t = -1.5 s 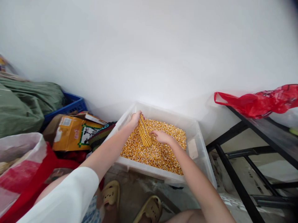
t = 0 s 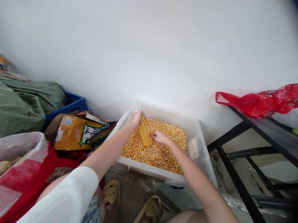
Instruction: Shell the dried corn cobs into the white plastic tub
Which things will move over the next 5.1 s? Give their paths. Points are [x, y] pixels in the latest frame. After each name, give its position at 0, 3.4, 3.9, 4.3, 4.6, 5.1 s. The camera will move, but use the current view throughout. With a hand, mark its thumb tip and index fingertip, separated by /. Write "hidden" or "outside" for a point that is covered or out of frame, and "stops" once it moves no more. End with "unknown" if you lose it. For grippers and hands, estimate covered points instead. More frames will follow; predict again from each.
right hand: [154, 138]/[152, 140] [152, 135]/[155, 141] stops

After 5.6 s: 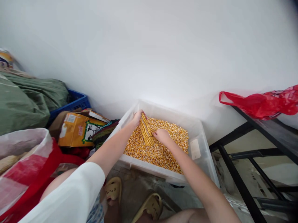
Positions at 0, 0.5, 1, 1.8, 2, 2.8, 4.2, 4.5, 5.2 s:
left hand: [144, 110]/[145, 113] [143, 111]/[144, 113] [143, 111]/[144, 114] [143, 111]/[145, 113] [143, 111]/[145, 113] [146, 111]/[147, 113] [150, 112]/[151, 114] [147, 111]/[148, 113] [144, 111]/[145, 113]

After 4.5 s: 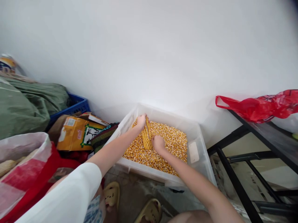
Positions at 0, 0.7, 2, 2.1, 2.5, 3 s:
right hand: [154, 139]/[154, 141] [153, 137]/[153, 137] [152, 134]/[153, 139] [153, 132]/[153, 137] [157, 135]/[158, 137] [154, 134]/[154, 137]

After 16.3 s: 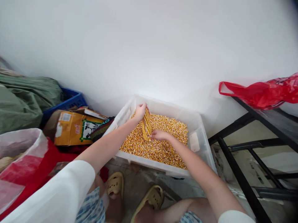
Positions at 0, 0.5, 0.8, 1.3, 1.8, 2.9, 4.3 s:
left hand: [147, 105]/[148, 108] [145, 104]/[146, 107] [144, 105]/[146, 108] [145, 105]/[147, 108] [142, 104]/[144, 107] [140, 104]/[142, 107] [139, 104]/[142, 107]

